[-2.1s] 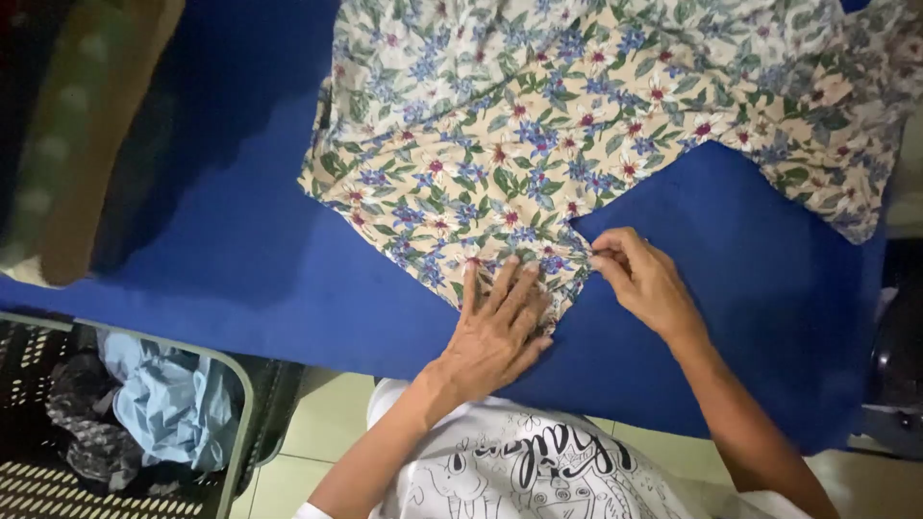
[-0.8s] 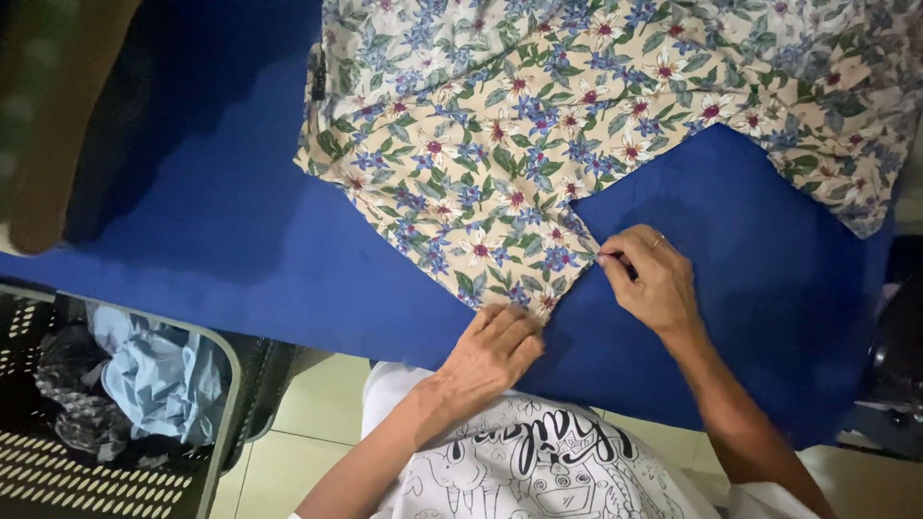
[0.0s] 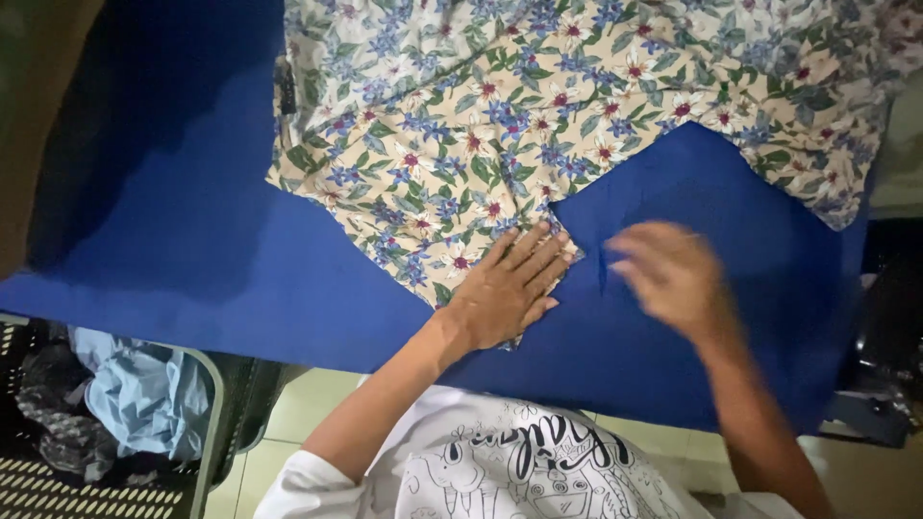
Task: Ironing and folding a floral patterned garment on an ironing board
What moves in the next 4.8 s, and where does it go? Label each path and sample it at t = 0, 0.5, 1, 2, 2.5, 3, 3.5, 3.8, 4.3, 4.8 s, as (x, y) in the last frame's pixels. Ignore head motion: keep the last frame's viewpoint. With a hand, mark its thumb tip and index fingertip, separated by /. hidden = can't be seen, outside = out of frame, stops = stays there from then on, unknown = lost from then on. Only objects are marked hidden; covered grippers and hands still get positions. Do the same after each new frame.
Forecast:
black iron with yellow cord: (891, 329) (869, 325) (856, 323) (378, 283) (544, 290) (682, 263) (730, 278) (730, 278) (710, 279) (599, 312)
left hand: (558, 305)/(569, 255) (559, 303)/(577, 255) (546, 296)/(560, 238) (222, 222)/(208, 182) (225, 223)/(214, 184) (223, 215)/(211, 179) (518, 350)/(515, 346) (490, 335)/(485, 344) (515, 405)/(536, 351) (309, 217)/(301, 179)

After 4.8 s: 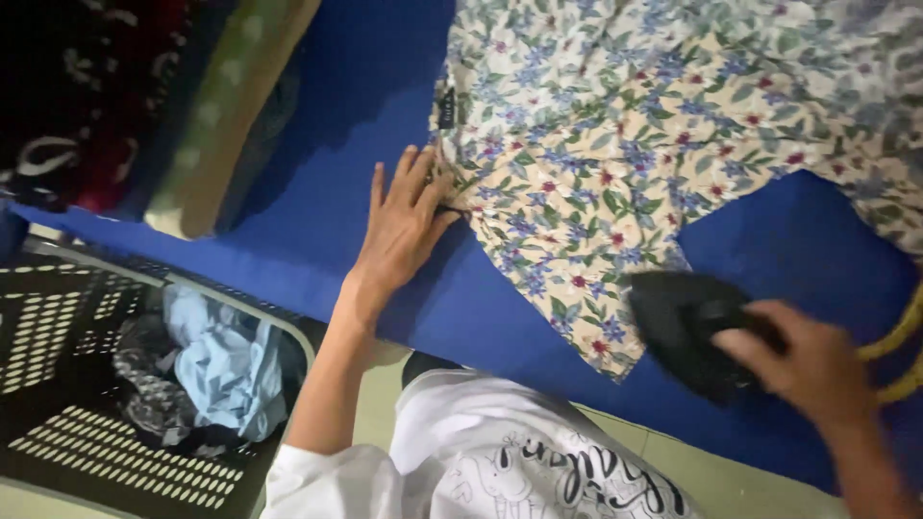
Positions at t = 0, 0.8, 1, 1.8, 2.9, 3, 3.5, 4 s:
floral patterned shirt: (671, 115) (637, 96) (635, 95) (638, 114) (638, 114) (638, 114) (651, 123) (696, 134)
black iron with yellow cord: (699, 334) (594, 310) (565, 291) (528, 293) outside outside outside hidden
left hand: (449, 212)/(450, 177) (450, 148)/(454, 145) (445, 140)/(460, 125) (353, 128)/(371, 105) (475, 271)/(500, 251) (513, 319)/(551, 296) (569, 320)/(599, 318) (379, 273)/(381, 262)
right hand: (728, 339)/(742, 319) (612, 311)/(635, 293) (580, 287)/(613, 292) (531, 306)/(570, 277) outside outside outside (775, 250)/(772, 239)

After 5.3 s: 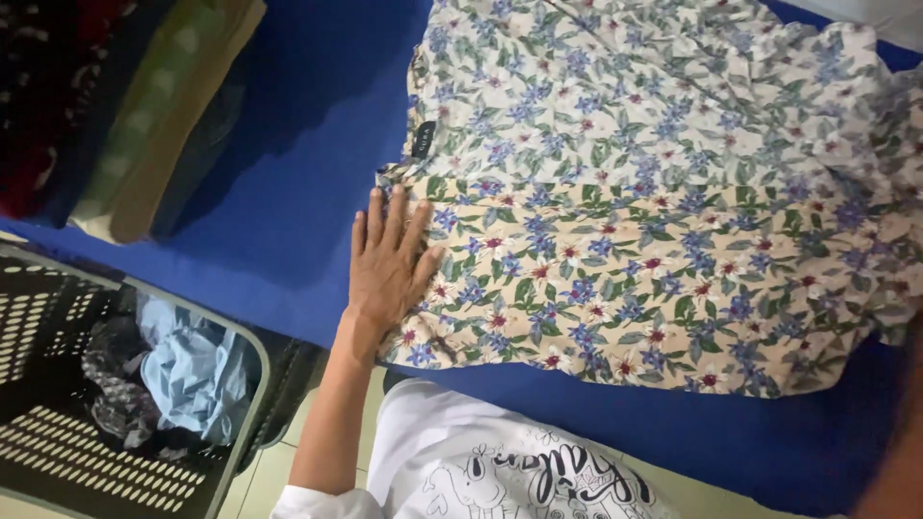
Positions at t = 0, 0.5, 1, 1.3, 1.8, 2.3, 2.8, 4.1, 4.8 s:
floral patterned shirt: (635, 202) (635, 202) (635, 202) (635, 202) (635, 202) (635, 202) (635, 202) (635, 202) (611, 159)
black iron with yellow cord: hidden hidden (862, 407) (562, 330) (644, 210) (640, 342) (799, 272) hidden hidden
left hand: (440, 250)/(428, 201) (436, 225)/(429, 177) (431, 226)/(424, 177) (407, 215)/(404, 169) (388, 208)/(382, 163) (387, 208)/(390, 168) (387, 208)/(391, 168) (390, 212)/(392, 172) (429, 182)/(429, 156)

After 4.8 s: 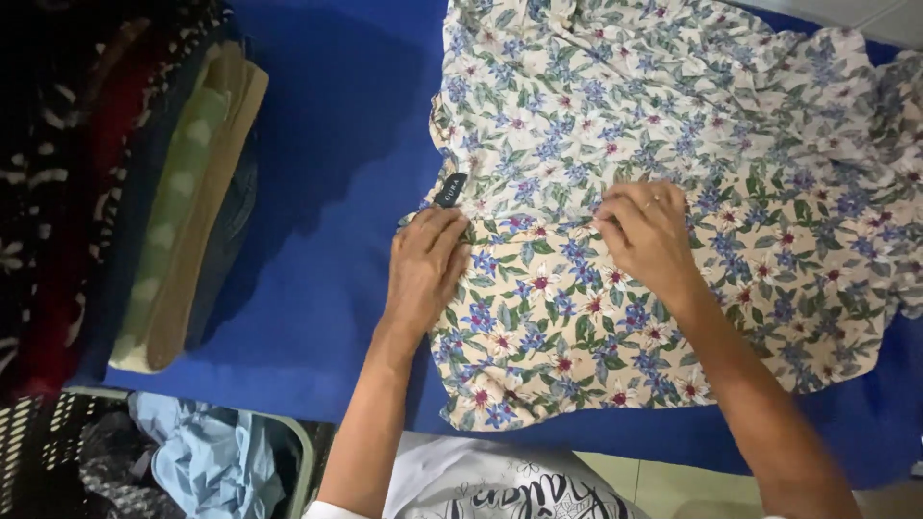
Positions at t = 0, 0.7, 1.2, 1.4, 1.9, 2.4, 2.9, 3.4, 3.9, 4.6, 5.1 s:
floral patterned shirt: (649, 195) (645, 204) (638, 226) (601, 226) (570, 221) (568, 210) (587, 205) (596, 216) (602, 209) stops
left hand: (470, 243)/(466, 216) (469, 246)/(470, 219) (461, 288)/(481, 245) (359, 259)/(377, 219) (438, 378)/(445, 358) (397, 356)/(408, 337) (307, 345)/(311, 317) (419, 330)/(400, 300) (424, 332)/(403, 301) stops
right hand: (595, 216)/(600, 211) (602, 220)/(595, 204) (520, 328)/(507, 277) (420, 322)/(408, 265) (823, 247)/(810, 232) outside (871, 250)/(866, 246) (906, 218)/(894, 217) (863, 289)/(858, 276) (886, 245)/(888, 236) (815, 312)/(807, 299)

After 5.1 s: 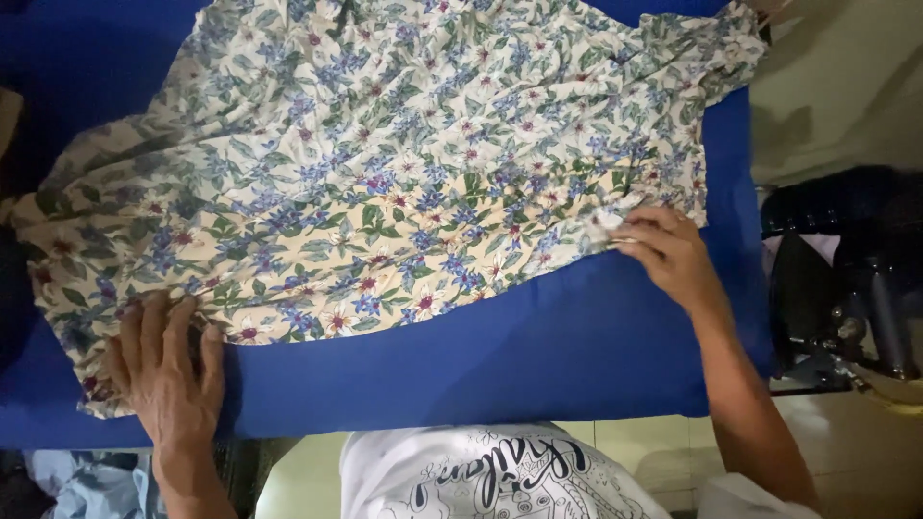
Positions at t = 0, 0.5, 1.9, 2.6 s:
left hand: (213, 329)/(195, 303) (205, 333)/(185, 307) (640, 183)/(641, 187) (627, 142)/(637, 140)
right hand: (621, 242)/(612, 230) (745, 314)/(732, 304) (679, 287)/(675, 274) (680, 219)/(671, 224)

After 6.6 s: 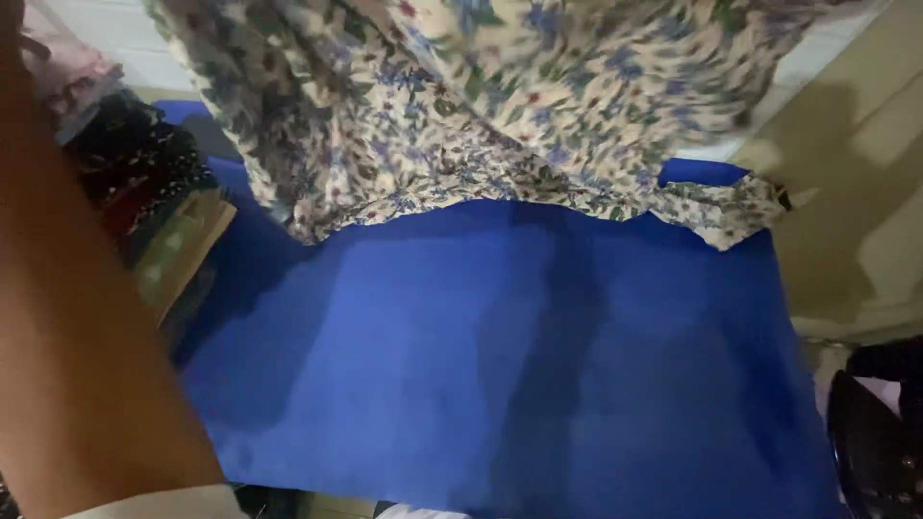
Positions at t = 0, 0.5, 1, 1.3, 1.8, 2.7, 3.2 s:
floral patterned shirt: (490, 108) (512, 144) (495, 246) (475, 287) (480, 308) (490, 316) (502, 319)
left hand: outside/(147, 3) (235, 73)/(240, 74) (232, 348)/(259, 306) (249, 448)/(278, 402) (258, 436)/(256, 411) (379, 324)/(385, 298) (374, 320)/(383, 317)

